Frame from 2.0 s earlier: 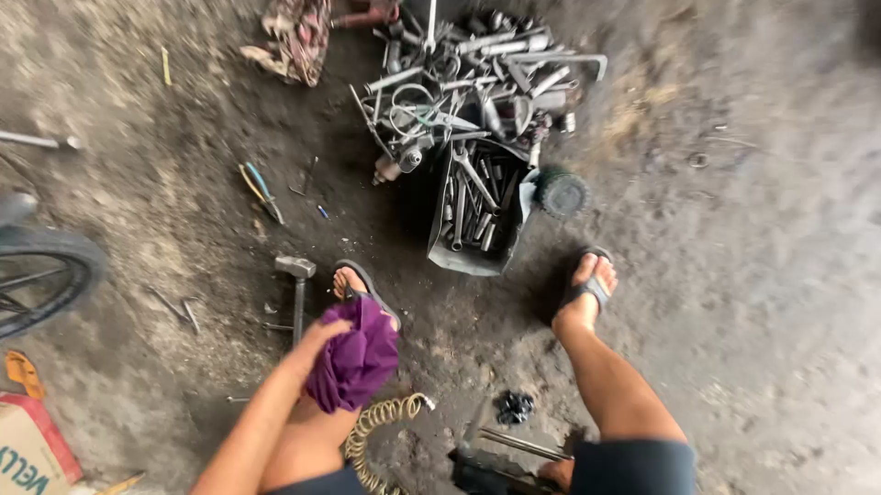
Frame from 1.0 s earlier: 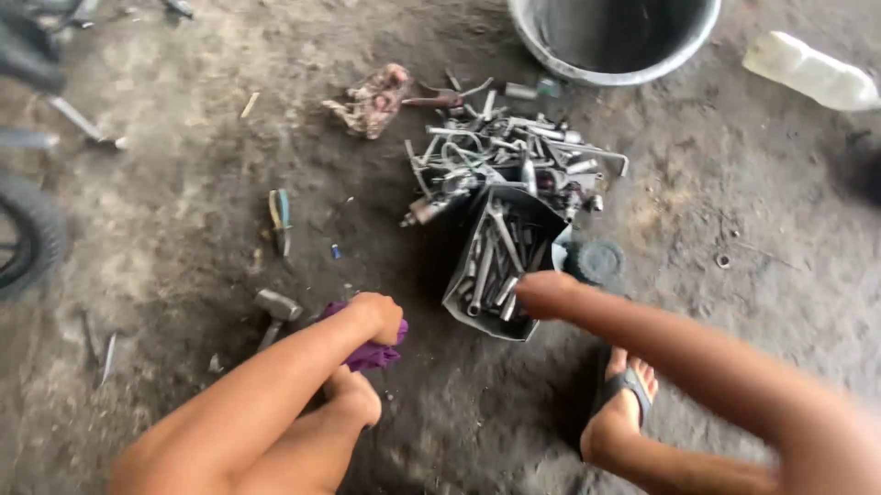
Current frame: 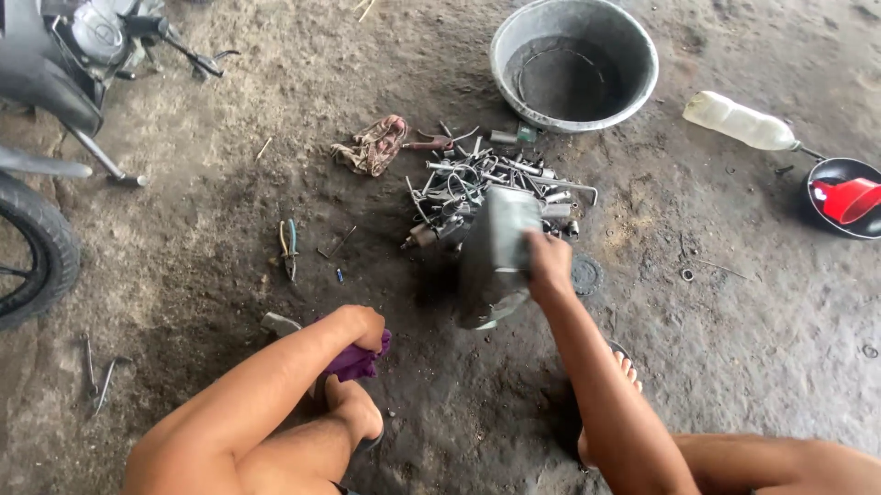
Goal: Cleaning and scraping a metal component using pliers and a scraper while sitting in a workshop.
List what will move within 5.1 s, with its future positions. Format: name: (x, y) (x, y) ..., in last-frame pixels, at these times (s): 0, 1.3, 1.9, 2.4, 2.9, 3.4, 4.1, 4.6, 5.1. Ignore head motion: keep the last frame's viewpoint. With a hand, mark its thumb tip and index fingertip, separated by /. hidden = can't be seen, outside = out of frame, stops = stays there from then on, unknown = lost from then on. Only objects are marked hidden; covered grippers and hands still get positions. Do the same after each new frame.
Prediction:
purple cloth: (358, 359) (363, 357) (433, 335) stops
gray sheet-metal box: (496, 257) (533, 222) (514, 232) (479, 250) (450, 243) (447, 159) (450, 134) (398, 235) (428, 273)
left hand: (378, 352)/(370, 333) (384, 351)/(377, 338) (452, 278)/(441, 219) (415, 264)/(414, 227) (391, 271)/(379, 252) (350, 167)/(349, 168) (384, 165)/(344, 140) (368, 238)/(337, 196) (261, 250)/(267, 218)
right hand: (525, 235)/(520, 246) (626, 225)/(611, 231) (590, 214)/(576, 223) (561, 204)/(543, 206) (499, 218)/(538, 203) (489, 215)/(489, 201) (466, 199)/(472, 198) (452, 246)/(427, 268) (440, 268)/(435, 276)

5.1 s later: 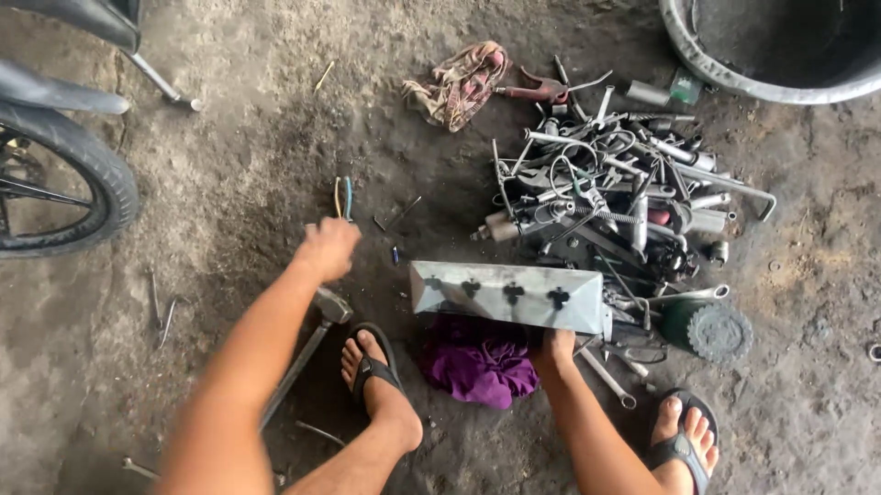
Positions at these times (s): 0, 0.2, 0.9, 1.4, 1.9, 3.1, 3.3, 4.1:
gray sheet-metal box: (507, 297) (505, 312) (463, 268) (408, 252) (373, 280) (397, 305) (412, 333) (414, 336)
blue-handled pliers: (343, 202) (364, 202) (448, 394) (512, 344) (495, 322) (481, 320) (467, 345) (477, 377)
left hand: (349, 261)/(356, 232) (376, 241)/(360, 211) (420, 339)/(411, 323) (320, 258)/(351, 263) (238, 216)/(279, 208) (397, 224)/(389, 275) (402, 217)/(402, 235) (451, 253)/(438, 292)
right hand: (519, 294)/(514, 302) (521, 292)/(516, 298) (468, 262)/(470, 262) (434, 251)/(440, 246) (438, 331)/(430, 311) (517, 312)/(522, 294) (513, 350)/(528, 339) (519, 377)/(531, 364)

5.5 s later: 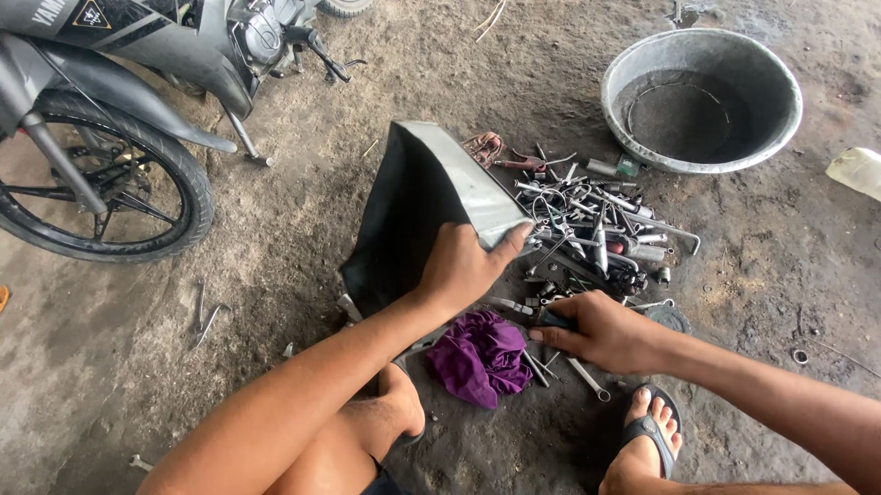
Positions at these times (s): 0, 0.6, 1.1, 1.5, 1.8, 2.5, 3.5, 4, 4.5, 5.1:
gray sheet-metal box: (427, 227) (438, 294) (442, 319) (445, 326) (442, 319) (415, 278) (436, 279) (446, 222) (469, 214) (476, 215)
blue-handled pliers: (534, 313) (536, 312) (526, 311) (526, 311) (525, 311) (531, 309) (537, 305) (544, 338) (550, 346) (553, 345)
left hand: (532, 215)/(502, 260) (476, 188)/(460, 234) (473, 198)/(471, 235) (469, 200)/(463, 242) (469, 203)/(459, 256) (459, 184)/(455, 231) (467, 191)/(462, 236) (502, 212)/(489, 210) (526, 243)/(511, 230) (532, 254)/(517, 248)
right hand: (536, 342)/(565, 351) (543, 341)/(566, 339) (531, 342)/(548, 335) (533, 338)/(549, 336) (532, 338)/(550, 345) (540, 338)/(550, 329) (538, 337)/(563, 337) (543, 338)/(561, 360) (550, 333)/(572, 353) (543, 335)/(576, 356)

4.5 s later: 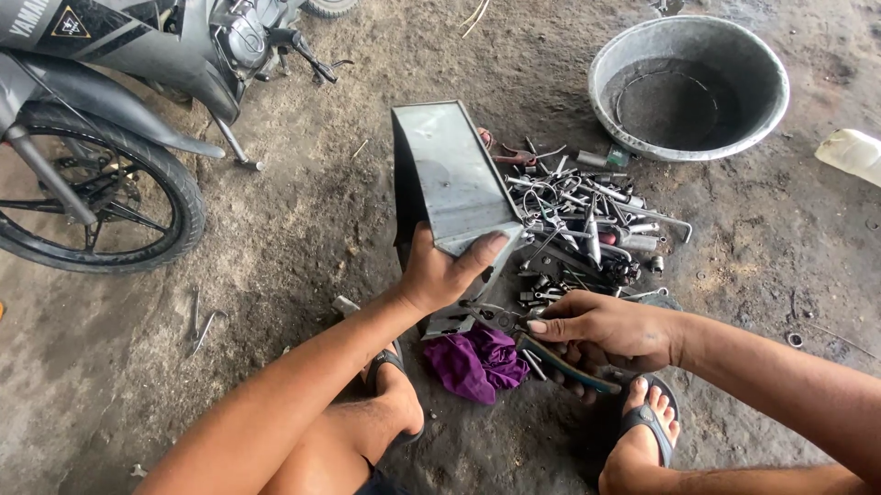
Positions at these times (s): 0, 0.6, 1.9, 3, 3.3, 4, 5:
gray sheet-metal box: (452, 213) (459, 214) (419, 245) (444, 248) (442, 252) (436, 254) (430, 259)
blue-handled pliers: (540, 341) (542, 340) (518, 310) (504, 311) stops
left hand: (509, 240)/(495, 227) (516, 251)/(501, 245) (419, 178)/(427, 179) (505, 232)/(488, 256) (519, 225)/(474, 272) (524, 233)/(465, 274) (511, 222)/(461, 273)
right hand: (539, 328)/(561, 348) (532, 331)/(565, 351) (530, 341)/(540, 328) (552, 309)/(556, 313) (548, 314)/(549, 311) (544, 320)/(543, 316) (537, 313)/(541, 308)

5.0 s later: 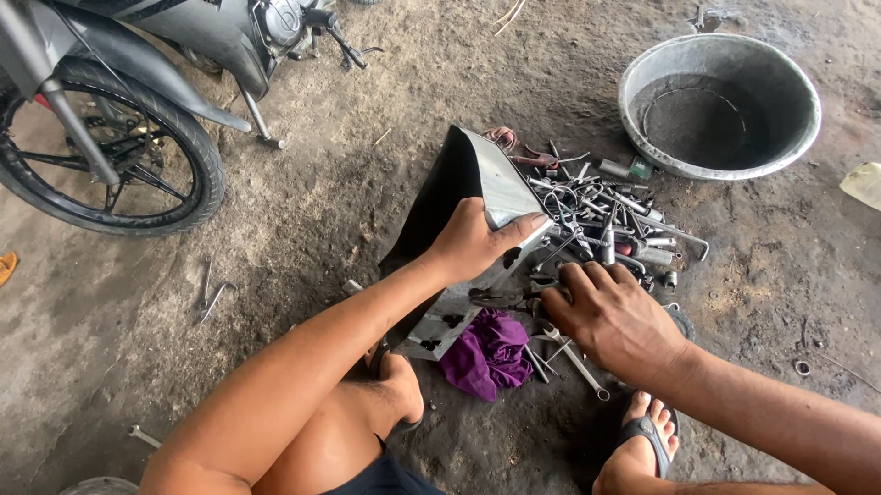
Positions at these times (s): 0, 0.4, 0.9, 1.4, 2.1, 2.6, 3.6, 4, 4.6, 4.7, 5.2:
gray sheet-metal box: (464, 241) (464, 242) (464, 236) (458, 239) (451, 271) (459, 282) (435, 285) (432, 286) (421, 265) (420, 256) (436, 278)
blue-handled pliers: (524, 300) (525, 301) (521, 301) (519, 294) (530, 295) (527, 296) (546, 267) stops
left hand: (551, 212)/(493, 257) (553, 214)/(492, 258) (559, 218)/(495, 256) (538, 209)/(492, 250) (516, 180)/(493, 230) (517, 186)/(495, 234) (514, 194)/(483, 235) (517, 199)/(488, 237) (520, 205)/(491, 246) (521, 209)/(491, 248) (516, 201)/(487, 238)
right hand: (561, 306)/(566, 302) (561, 308)/(564, 303) (546, 311)/(559, 300) (546, 305)/(557, 293) (549, 317)/(555, 299) (542, 316)/(558, 302) (564, 299)/(575, 286) (569, 295)/(579, 288) (552, 303)/(572, 305) stops

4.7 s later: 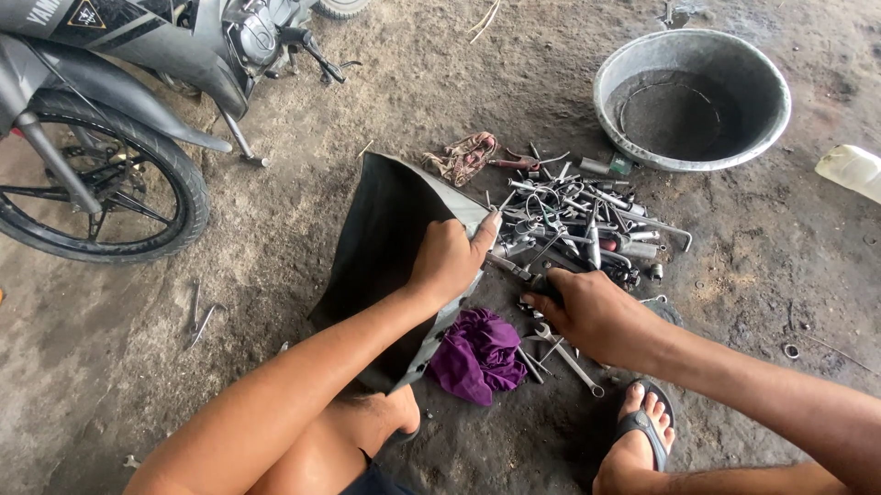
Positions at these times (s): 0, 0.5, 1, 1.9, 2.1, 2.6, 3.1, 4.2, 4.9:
gray sheet-metal box: (399, 271) (418, 291) (415, 310) (422, 313) (426, 312) (424, 322) (421, 322) (453, 297) (415, 265)
left hand: (495, 219)/(470, 258) (491, 211)/(466, 248) (489, 213)/(468, 250) (490, 216)/(476, 254) (487, 215)/(476, 252) (488, 219)/(479, 253) (482, 217)/(472, 250) (475, 228)/(465, 260) (500, 239)/(464, 258)
right hand: (530, 309)/(554, 313) (529, 308)/(551, 315) (547, 304)/(550, 289) (537, 302)/(551, 292) (534, 302)/(549, 294) (525, 304)/(543, 302) (529, 304)/(543, 300) (531, 300)/(545, 291) (557, 304)/(569, 294)

